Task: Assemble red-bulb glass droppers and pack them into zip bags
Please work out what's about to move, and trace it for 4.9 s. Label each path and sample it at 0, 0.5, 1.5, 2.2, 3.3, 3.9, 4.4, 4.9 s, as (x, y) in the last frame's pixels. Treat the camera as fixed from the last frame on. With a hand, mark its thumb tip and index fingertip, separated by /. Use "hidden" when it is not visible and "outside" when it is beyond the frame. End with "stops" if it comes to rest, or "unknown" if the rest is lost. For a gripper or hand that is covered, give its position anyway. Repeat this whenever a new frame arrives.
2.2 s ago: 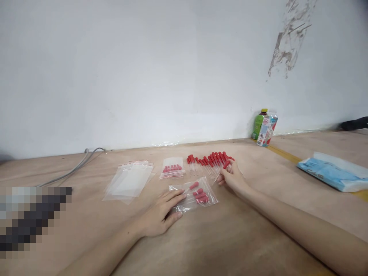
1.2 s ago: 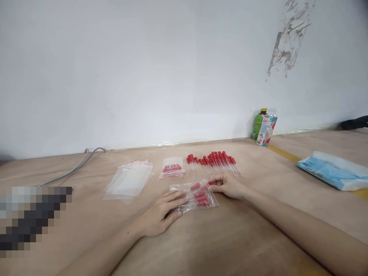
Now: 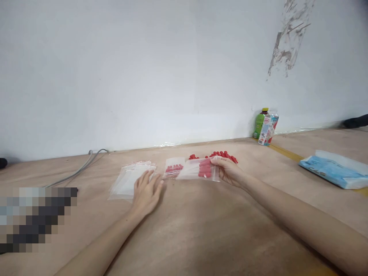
clear zip bag: (198, 169) (167, 170) stops
red-bulb glass dropper: hidden hidden hidden (224, 177) (197, 202) stops
left hand: (161, 182)/(161, 174) (141, 181)/(138, 178) (185, 210)/(192, 198) (187, 210)/(194, 197) (188, 210)/(193, 190) (185, 205)/(191, 194) (185, 210)/(194, 198) (186, 210)/(194, 198)
right hand: (211, 161)/(208, 163) (162, 166)/(162, 171) (193, 163)/(195, 157) (223, 172)/(229, 165) (211, 209)/(208, 201) (212, 187)/(210, 187) (194, 163)/(195, 163) (200, 157)/(202, 160)

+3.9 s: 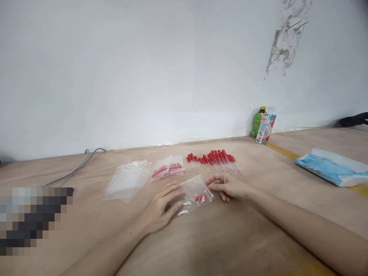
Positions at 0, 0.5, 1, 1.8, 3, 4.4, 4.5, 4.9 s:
red-bulb glass dropper: hidden (195, 164) (199, 159) (205, 190) (195, 200) stops
red-bulb glass dropper: hidden hidden hidden hidden (194, 162) (194, 196) stops
left hand: (181, 204)/(187, 193) (182, 209)/(191, 197) (182, 209)/(191, 197) (183, 210)/(187, 189) (183, 211)/(190, 194) (184, 210)/(188, 191) (184, 210)/(188, 197) (183, 210)/(180, 206)
right hand: (209, 186)/(207, 185) (192, 162)/(192, 162) (197, 156)/(199, 159) (215, 190)/(211, 188) (195, 160)/(194, 156) (205, 188)/(201, 194) (208, 180)/(206, 183) (198, 161)/(199, 161)

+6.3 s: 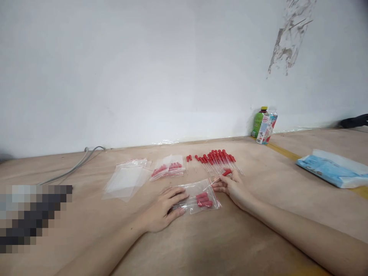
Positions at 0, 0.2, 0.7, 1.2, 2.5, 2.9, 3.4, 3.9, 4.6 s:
clear zip bag: (197, 196) (197, 196) (197, 196) (197, 196) (196, 195) (196, 195) (196, 197) (197, 196) (185, 199)
red-bulb glass dropper: (217, 180) (207, 186) (199, 193) (190, 192) (190, 192) (190, 192) (190, 192) hidden hidden
red-bulb glass dropper: (199, 163) (199, 163) (199, 163) (199, 163) (221, 174) (212, 180) (199, 190) (193, 194) hidden
right hand: (218, 174)/(224, 171) (216, 176)/(217, 176) (208, 188)/(210, 188) (211, 169)/(209, 169) (219, 168)/(225, 155) (216, 170)/(217, 172) (207, 187)/(210, 186) (208, 177)/(208, 179) (199, 188)/(196, 195)

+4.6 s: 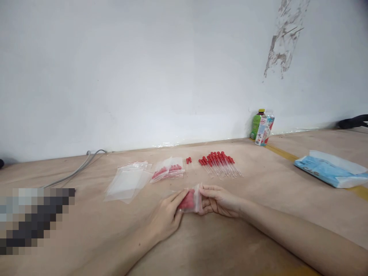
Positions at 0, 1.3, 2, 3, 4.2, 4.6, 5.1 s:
clear zip bag: (185, 200) (154, 170) stops
clear zip bag: hidden hidden (153, 172) (197, 201) (196, 200) (194, 198) (197, 196)
red-bulb glass dropper: (191, 166) (191, 166) (191, 165) (211, 181) (197, 199) (197, 201) (200, 202)
left hand: (184, 207)/(191, 190) (134, 180)/(129, 178) (147, 185)/(154, 171) (190, 219)/(196, 195) unknown
right hand: (199, 189)/(196, 196) (206, 189)/(204, 189) (193, 163)/(192, 158) (212, 176)/(219, 170) (205, 201)/(206, 196) (205, 200)/(206, 199) (211, 201)/(207, 202)

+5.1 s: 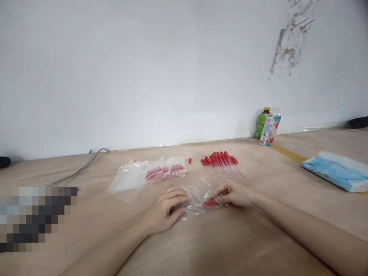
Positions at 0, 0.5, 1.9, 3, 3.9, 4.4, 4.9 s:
red-bulb glass dropper: hidden hidden (221, 179) (207, 195) (198, 200) stops
red-bulb glass dropper: hidden hidden hidden hidden hidden (210, 167) (203, 162)
right hand: (214, 203)/(210, 203) (211, 199)/(210, 204) (219, 174)/(227, 165) (214, 197)/(208, 194) (211, 191)/(209, 199) (211, 168)/(211, 169) (203, 159)/(204, 162)

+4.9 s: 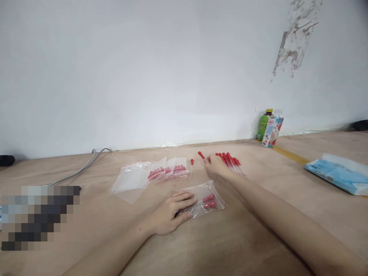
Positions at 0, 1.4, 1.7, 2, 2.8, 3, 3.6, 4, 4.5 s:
red-bulb glass dropper: (206, 163) (203, 198) (199, 199) (199, 199) (199, 199) (199, 199) (199, 199) (199, 199) hidden
red-bulb glass dropper: (193, 169) (193, 169) (193, 169) (193, 168) (229, 172) (224, 177) (213, 187) (207, 192) (198, 196)
right hand: (205, 160)/(207, 163) (213, 193)/(207, 193) (211, 177)/(211, 178) (194, 164)/(196, 163) (229, 166)/(236, 158) (225, 171)/(233, 165) (221, 180)/(224, 178) (214, 190)/(209, 192) (210, 189)/(208, 193)

